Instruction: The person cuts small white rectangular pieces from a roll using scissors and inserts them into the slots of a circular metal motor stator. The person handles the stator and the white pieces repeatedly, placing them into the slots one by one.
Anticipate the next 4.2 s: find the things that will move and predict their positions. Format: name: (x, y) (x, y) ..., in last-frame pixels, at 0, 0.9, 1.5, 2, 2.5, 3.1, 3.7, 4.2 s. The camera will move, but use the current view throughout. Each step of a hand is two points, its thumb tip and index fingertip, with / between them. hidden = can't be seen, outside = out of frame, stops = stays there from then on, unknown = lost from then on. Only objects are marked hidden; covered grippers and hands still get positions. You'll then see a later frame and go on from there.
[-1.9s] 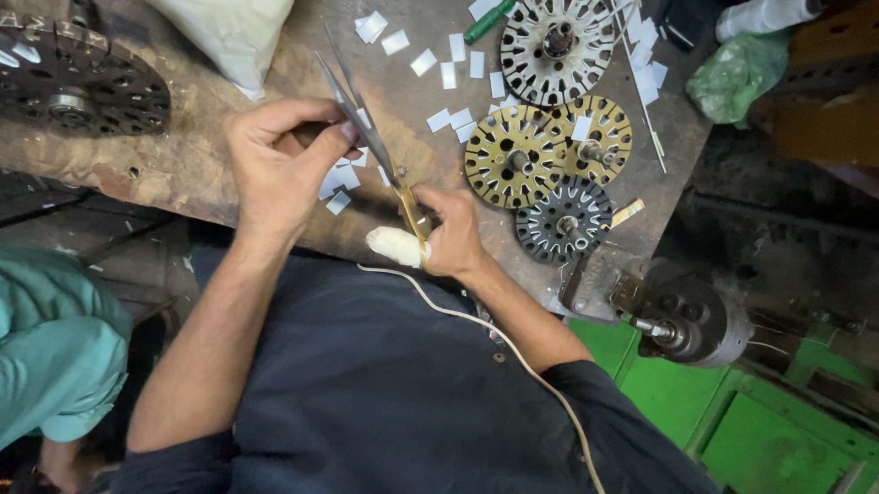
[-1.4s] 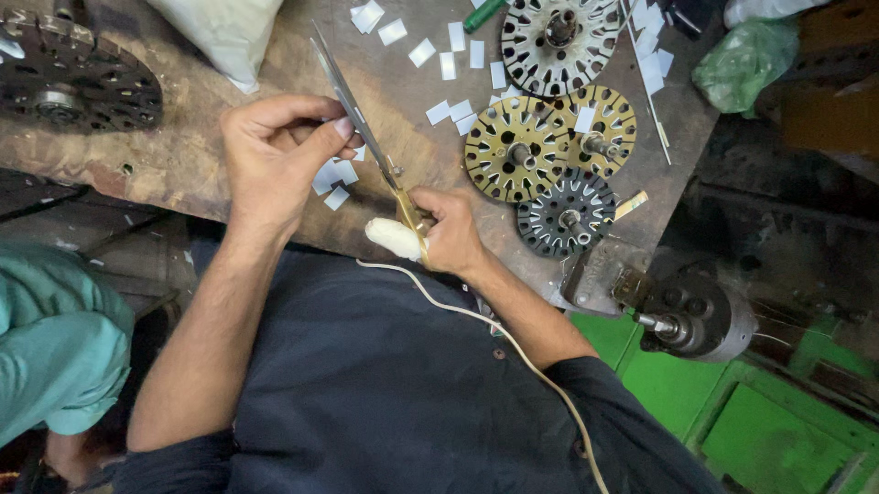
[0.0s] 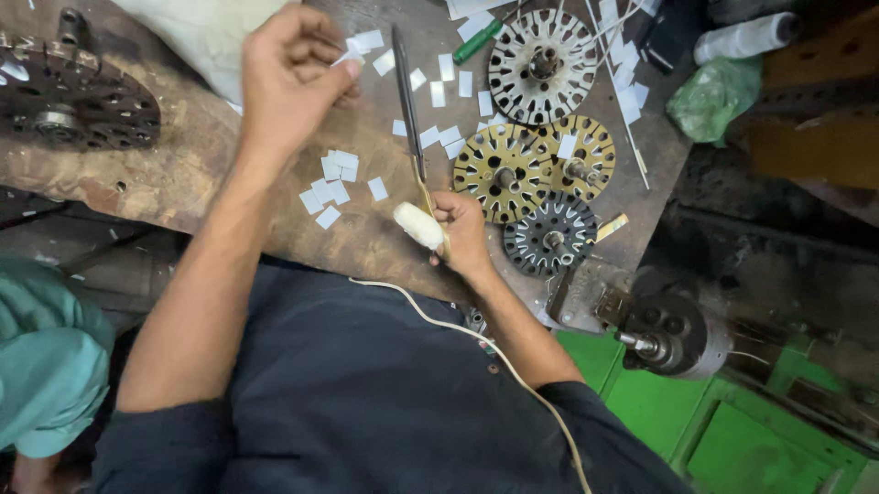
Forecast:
large scissors with brass handles: (418, 158) (396, 205) (398, 211) (429, 180) (431, 177) (407, 207) (401, 210) (398, 210)
small white rectangular piece: (347, 56) (359, 157) (342, 165) hidden hidden hidden hidden hidden
small white rectangular piece: (429, 136) (429, 136) (429, 136) (429, 136) (405, 142) (373, 149) (371, 162) (363, 163)
left hand: (350, 64)/(338, 46) (346, 163)/(343, 152) (339, 168)/(342, 155) (392, 165)/(383, 153) (429, 148)/(433, 137) (363, 151)/(360, 138) (358, 164)/(358, 150) (358, 160)/(357, 149)
right hand: (412, 220)/(418, 225) (387, 266)/(417, 249) (400, 257)/(413, 258) (422, 234)/(436, 242) (421, 233)/(430, 236) (397, 267)/(421, 243) (393, 268)/(421, 253) (391, 260)/(426, 257)

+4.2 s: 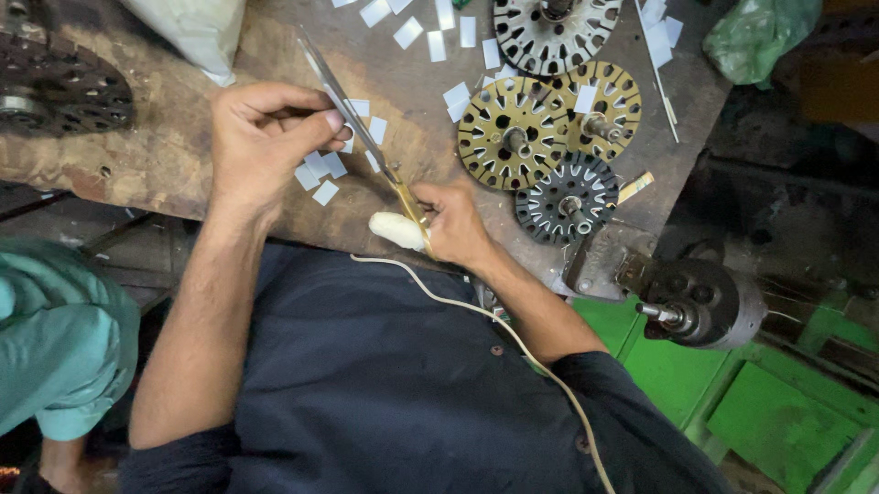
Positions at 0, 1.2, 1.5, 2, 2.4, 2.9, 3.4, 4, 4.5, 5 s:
large scissors with brass handles: (389, 170) (444, 113) (440, 110) (395, 162) (392, 172) (385, 180) (385, 162) (431, 121) (436, 119) (434, 111)
small white rectangular piece: (408, 33) (390, 54) (389, 53) (345, 87) (346, 117) (337, 132) hidden hidden hidden hidden
small white rectangular piece: (375, 12) (375, 12) (375, 12) (375, 12) (375, 12) (375, 12) (375, 12) (375, 12) (357, 20) (342, 26)
left hand: (335, 114)/(334, 102) (383, 68)/(372, 49) (387, 59)/(385, 41) (336, 94)/(329, 75) (332, 122)/(331, 107) (330, 131)/(327, 120) (321, 132)/(321, 120) (389, 130)/(374, 75) (372, 34)/(356, 23) (364, 28)/(365, 6)
right hand: (383, 226)/(422, 222) (428, 175)/(433, 176) (425, 175)/(430, 177) (381, 232)/(409, 205) (374, 243)/(404, 208) (380, 238)/(415, 231) (390, 223)/(408, 224) (418, 186)/(430, 190) (418, 179)/(435, 189) (424, 179)/(429, 187)

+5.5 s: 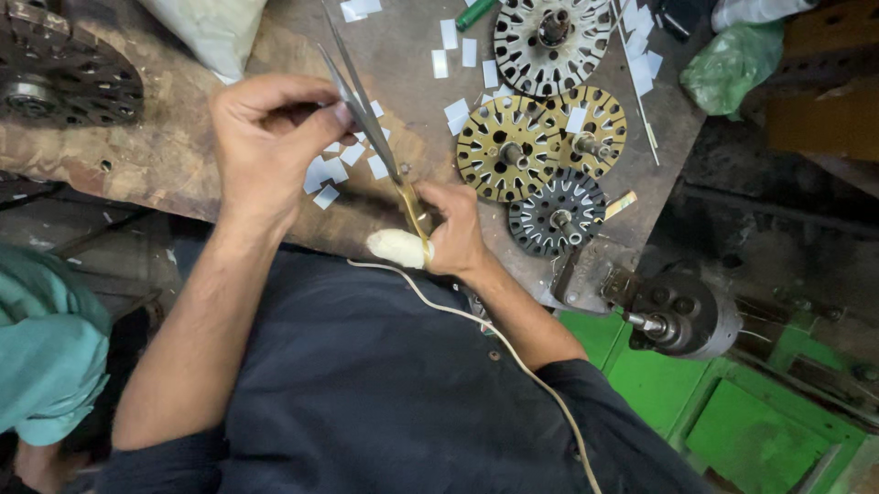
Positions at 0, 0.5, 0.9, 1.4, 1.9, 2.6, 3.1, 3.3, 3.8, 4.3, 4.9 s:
large scissors with brass handles: (397, 173) (396, 181) (396, 177) (431, 137) (435, 126) (417, 144) (393, 173) (392, 177) (391, 161) (432, 133) (429, 133)
small white rectangular piece: (350, 110) (363, 133) (374, 142) hidden hidden hidden hidden hidden hidden hidden hidden
small white rectangular piece: hidden hidden hidden hidden hidden (337, 33) (362, 116) (359, 120) (351, 116) hidden hidden
small white rectangular piece: (439, 65) (439, 65) (439, 65) (439, 65) (439, 65) (439, 65) (439, 65) (439, 65) (439, 65) (439, 65) (398, 81)
left hand: (346, 110)/(340, 90) (350, 134)/(344, 120) (361, 141)/(359, 127) (355, 48)/(353, 32) (387, 5)/outside (337, 36)/(339, 21) (342, 122)/(345, 109) (345, 129)/(345, 119) (351, 120)/(351, 106) (381, 38)/(382, 16) (429, 62)/(432, 26)
right hand: (379, 242)/(411, 212) (380, 243)/(423, 220) (386, 228)/(419, 228) (418, 191)/(430, 201) (423, 184)/(430, 193) (400, 217)/(431, 213) (375, 243)/(408, 211) (374, 238)/(404, 215) (382, 214)/(410, 217) (414, 187)/(427, 193) (416, 190)/(426, 195)

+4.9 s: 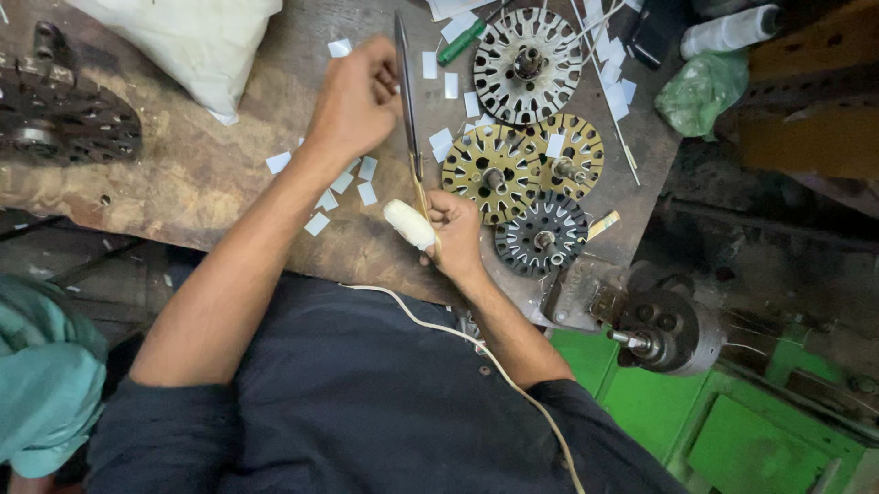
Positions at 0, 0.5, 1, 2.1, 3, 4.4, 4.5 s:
large scissors with brass handles: (416, 165) (380, 202) (375, 214) (421, 185) (378, 220) (403, 193) (400, 190)
small white rectangular piece: (378, 123) (338, 141) (333, 172) hidden hidden hidden hidden
small white rectangular piece: (429, 65) (429, 65) (429, 65) (423, 84) (344, 175) (408, 118) (391, 102)
left hand: (412, 100)/(413, 69) (329, 142)/(322, 124) (327, 174)/(319, 160) (424, 96)/(419, 67) (330, 181)/(325, 167) (404, 133)/(405, 118) (387, 117)/(389, 102)
right hand: (406, 218)/(415, 223) (368, 269)/(392, 242) (362, 275)/(392, 252) (403, 239)/(429, 249) (366, 283)/(393, 255) (397, 249)/(411, 253) (395, 246)/(412, 249)

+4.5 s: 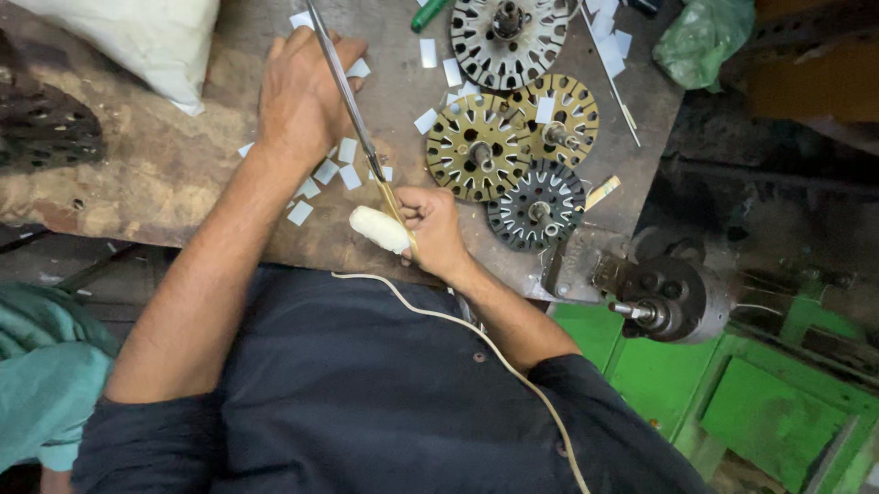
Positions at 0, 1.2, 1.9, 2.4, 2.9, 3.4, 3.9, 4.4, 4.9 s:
large scissors with brass handles: (375, 165) (372, 187) (365, 180) (338, 183) (332, 199) (337, 190) outside outside outside
small white rectangular piece: (357, 69) (323, 125) (312, 144) hidden hidden hidden hidden hidden hidden
left hand: (355, 87)/(354, 69) (310, 130)/(305, 115) (316, 152)/(313, 138) (351, 166)/(333, 118) (340, 170)/(330, 143) (332, 163)/(312, 133) outside (251, 109)/(219, 83) (177, 299)/(168, 265)
right hand: (374, 224)/(392, 227) (356, 250)/(387, 222) (367, 238)/(396, 243) (336, 259)/(358, 233) (338, 285)/(380, 233) (382, 272)/(378, 220) (392, 206)/(400, 176) (340, 152)/(344, 131) (254, 283)/(256, 194)

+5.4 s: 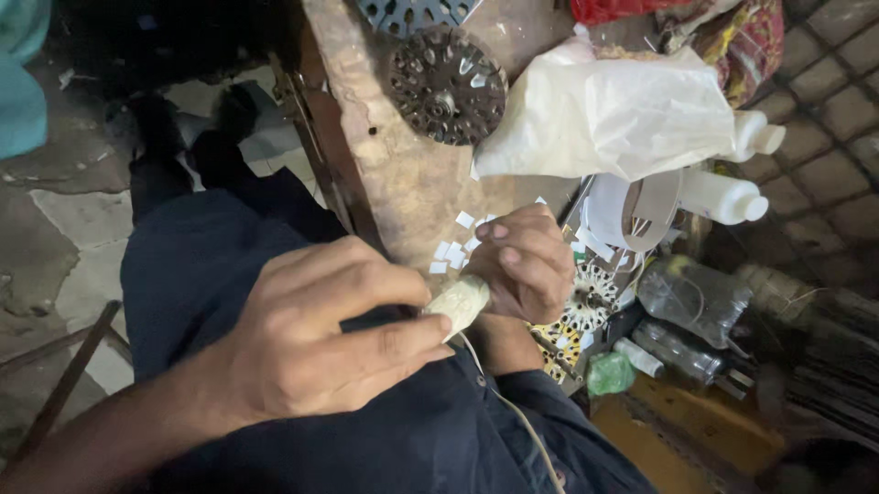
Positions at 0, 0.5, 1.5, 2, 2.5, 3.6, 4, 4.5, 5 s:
dark brown slotted motor stator: (446, 86) (446, 86) (446, 86) (446, 86) (446, 86) (446, 86) (464, 87) (416, 114) (410, 121)
small white rectangular piece: hidden hidden hidden (511, 244) (480, 245) (478, 215) (499, 201) (456, 132) hidden
left hand: (447, 349)/(439, 324) (477, 333)/(490, 313) (486, 249)/(497, 245) (516, 240)/(524, 231) (483, 239)/(485, 232) (473, 213)/(475, 200) (500, 93)/(503, 64) (404, 122)/(400, 84) (398, 140)/(400, 97)
right hand: (466, 266)/(510, 250) (463, 308)/(500, 275) (514, 270)/(524, 265) (502, 272)/(521, 251) (467, 269)/(490, 251) (468, 239)/(478, 227) (491, 220)/(502, 212) (456, 164)/(463, 148) (438, 129)/(440, 118)

